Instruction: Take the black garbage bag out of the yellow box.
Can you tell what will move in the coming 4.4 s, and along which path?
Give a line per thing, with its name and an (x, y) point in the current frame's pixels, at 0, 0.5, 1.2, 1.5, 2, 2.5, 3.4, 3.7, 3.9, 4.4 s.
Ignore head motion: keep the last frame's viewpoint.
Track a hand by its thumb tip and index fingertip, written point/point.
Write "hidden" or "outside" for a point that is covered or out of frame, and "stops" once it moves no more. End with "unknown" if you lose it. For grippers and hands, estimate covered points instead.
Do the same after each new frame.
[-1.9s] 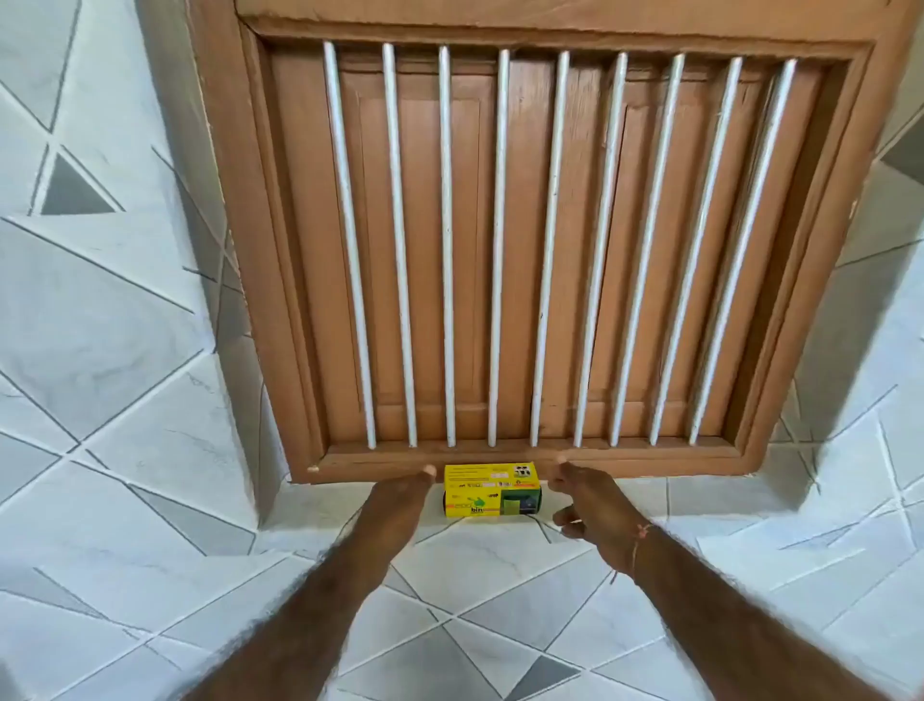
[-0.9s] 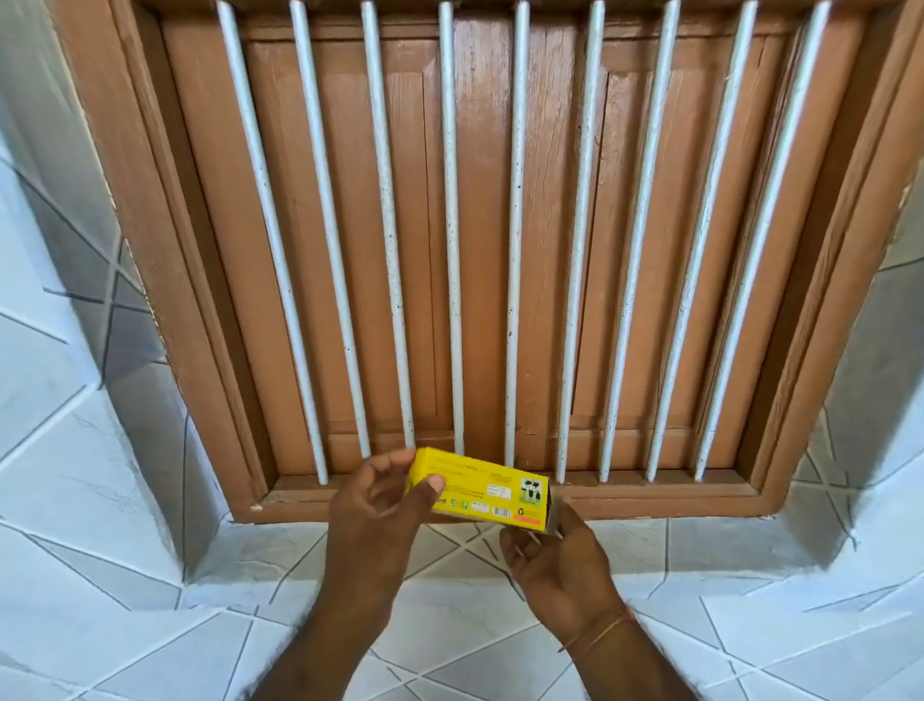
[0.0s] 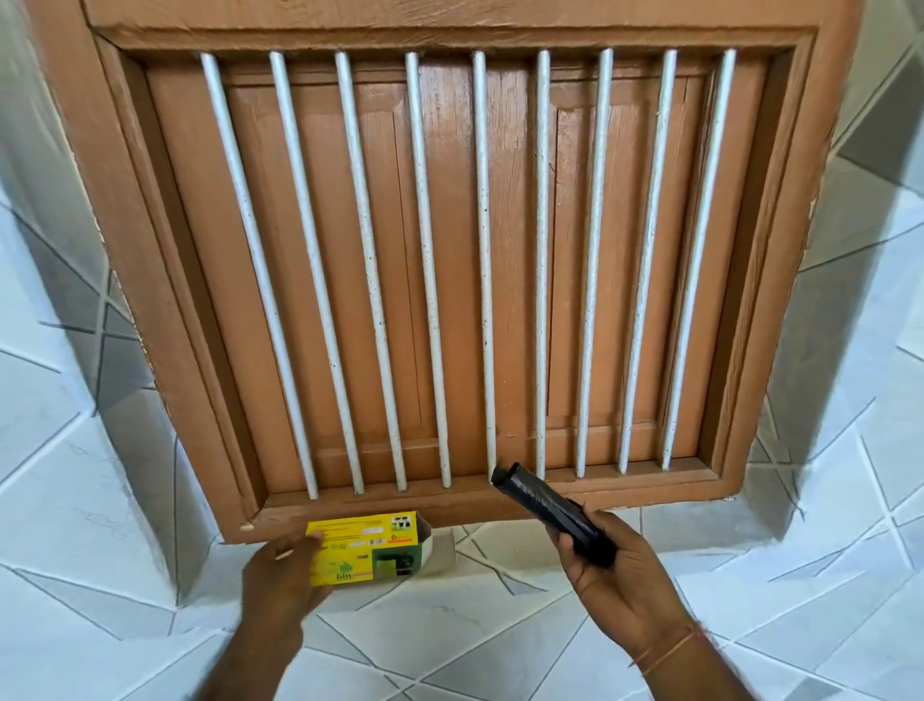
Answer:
yellow cardboard box: (365, 548) (393, 538) stops
roll of black garbage bags: (554, 515) (492, 557) (483, 590) (508, 677) outside outside outside outside outside outside
black garbage bag: hidden hidden hidden (419, 598) outside outside outside outside outside outside
left hand: (325, 533)/(324, 533) (410, 498)/(407, 489) (455, 536)/(464, 549) (359, 521)/(365, 539) outside outside outside outside outside outside
right hand: (578, 511)/(566, 505) (517, 552)/(519, 510) (474, 561)/(449, 550) (494, 606)/(496, 598) outside outside outside outside outside outside

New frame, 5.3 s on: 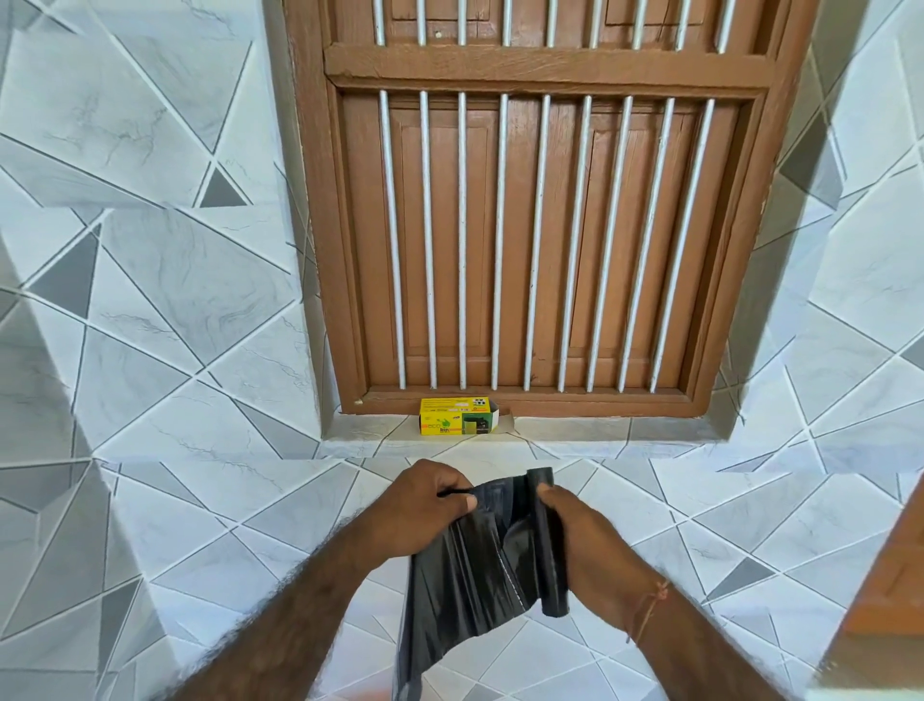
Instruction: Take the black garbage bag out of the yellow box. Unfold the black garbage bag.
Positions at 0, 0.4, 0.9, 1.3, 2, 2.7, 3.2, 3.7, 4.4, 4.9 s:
yellow cardboard box: (456, 416) (456, 416) (456, 416) (456, 416) (456, 416) (456, 416) (478, 415) (491, 402) (496, 387) (499, 381)
roll of black garbage bags: (547, 541) (545, 554) (544, 540) (497, 545) (454, 528) (566, 445) (565, 408) (546, 363) (531, 361) (510, 371)
black garbage bag: (450, 585) (444, 595) (452, 616) (420, 621) (380, 620) (465, 491) (441, 465) (461, 448) (474, 426) (476, 419)
left hand: (474, 495)/(477, 509) (490, 496)/(482, 517) (491, 493)/(489, 518) (445, 499)/(442, 529) (407, 493)/(415, 519) (476, 456)/(481, 460) (485, 412)/(498, 393) (498, 408)/(508, 371) (512, 396)/(513, 354) (513, 393)/(516, 341)
right hand: (534, 487)/(508, 502) (511, 490)/(507, 496) (506, 472)/(521, 496) (466, 477)/(483, 501) (434, 466)/(443, 488) (573, 422)/(563, 416) (564, 401)/(572, 390) (554, 360)/(563, 356) (532, 358)/(540, 350) (515, 372)/(529, 351)

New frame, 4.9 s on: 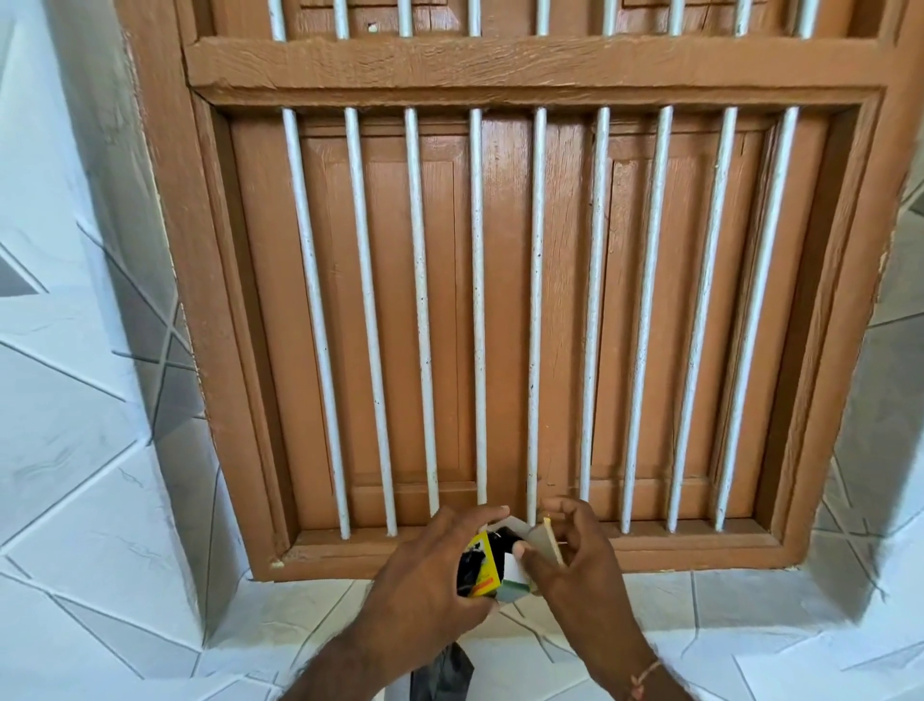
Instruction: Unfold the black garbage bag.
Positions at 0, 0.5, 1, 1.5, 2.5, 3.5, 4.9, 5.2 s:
yellow cardboard box: (485, 564) (492, 575) (490, 569) (493, 562) (483, 577) (509, 587) stops
black garbage bag: (442, 674) (446, 686) (445, 695) outside outside (391, 664) hidden hidden
left hand: (510, 600)/(511, 501) (516, 609)/(505, 539) (511, 600)/(500, 515) (514, 585)/(503, 504) (505, 592)/(506, 502) (332, 460)/(346, 458) unknown
right hand: (512, 547)/(534, 510) (547, 532)/(539, 531) (505, 549)/(505, 559) (489, 570)/(490, 565) (507, 548)/(500, 553) outside/(427, 634) unknown

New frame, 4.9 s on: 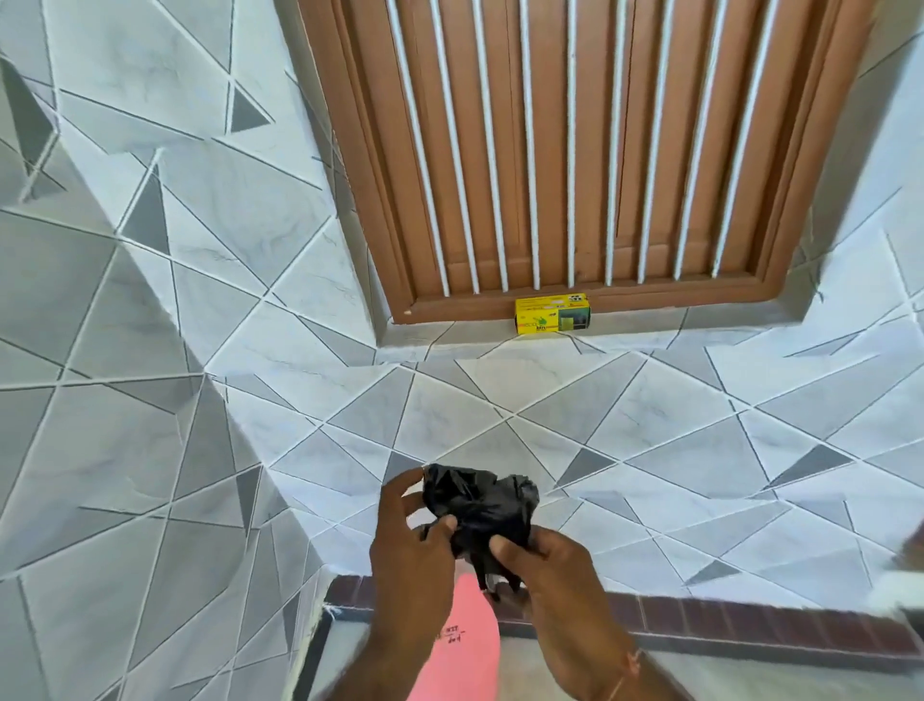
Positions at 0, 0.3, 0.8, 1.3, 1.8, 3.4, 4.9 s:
black garbage bag: (482, 517) (419, 682) outside outside outside outside outside
left hand: (445, 521)/(434, 469) (385, 665)/(369, 604) outside outside outside outside outside
right hand: (487, 540)/(481, 539) (410, 633)/(406, 649) outside outside outside (632, 673)/(624, 663) outside

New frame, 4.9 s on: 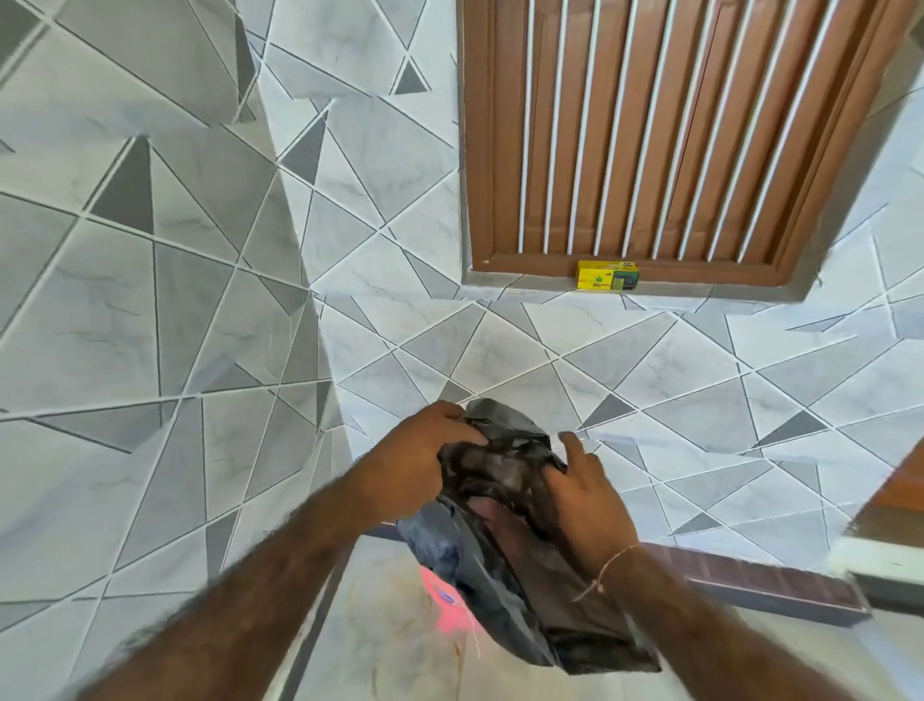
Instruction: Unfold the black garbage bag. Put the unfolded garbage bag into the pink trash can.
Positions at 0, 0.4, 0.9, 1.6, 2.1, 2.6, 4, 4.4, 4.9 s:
black garbage bag: (513, 542) (511, 547) (564, 506) (568, 631) (577, 587) (586, 662) (410, 491) (418, 437) (424, 433)
left hand: (449, 449)/(486, 440) (380, 497)/(371, 479) (418, 453)/(429, 431) (432, 538)/(436, 516) (470, 530)/(478, 515) (472, 615)/(476, 557) (317, 488)/(308, 473) (329, 444)/(322, 436) (341, 438)/(333, 429)
right hand: (547, 504)/(547, 487) (637, 548)/(628, 533) (737, 437)/(729, 420) (689, 530)/(706, 544) (737, 591)/(729, 537) (712, 650)/(703, 599) (510, 486)/(504, 470) (515, 459)/(513, 441) (513, 449)/(511, 430)

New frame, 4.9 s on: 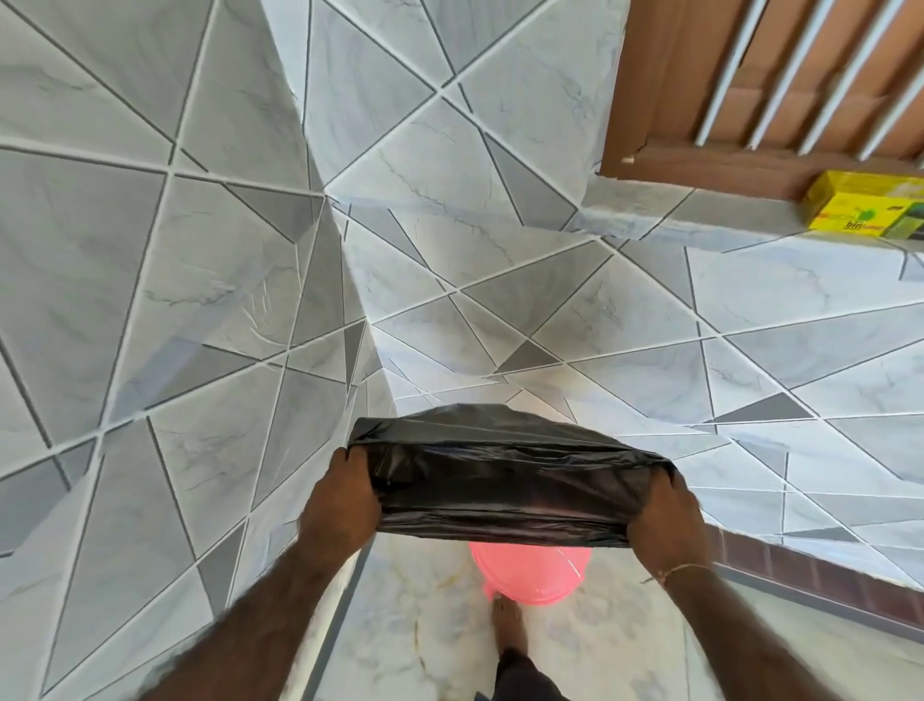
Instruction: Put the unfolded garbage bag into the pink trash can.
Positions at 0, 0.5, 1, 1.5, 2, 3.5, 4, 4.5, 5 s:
black garbage bag: (505, 480) (492, 499) (514, 512) (518, 544) (520, 560) (551, 514) (552, 527) (534, 573) (547, 539)
left hand: (374, 481)/(363, 458) (364, 512)/(352, 474) (387, 514)/(381, 477) (383, 562)/(396, 523) (401, 526)/(410, 512) (505, 520)/(505, 483) (522, 533)/(520, 497) (476, 564)/(473, 545) (489, 510)/(495, 496)
right hand: (652, 527)/(645, 482) (633, 559)/(630, 518) (658, 545)/(664, 527) (680, 577)/(667, 553) (653, 527)/(652, 515) (595, 547)/(606, 529) (582, 572)/(600, 553) (584, 628)/(610, 600) (611, 539)/(619, 540)

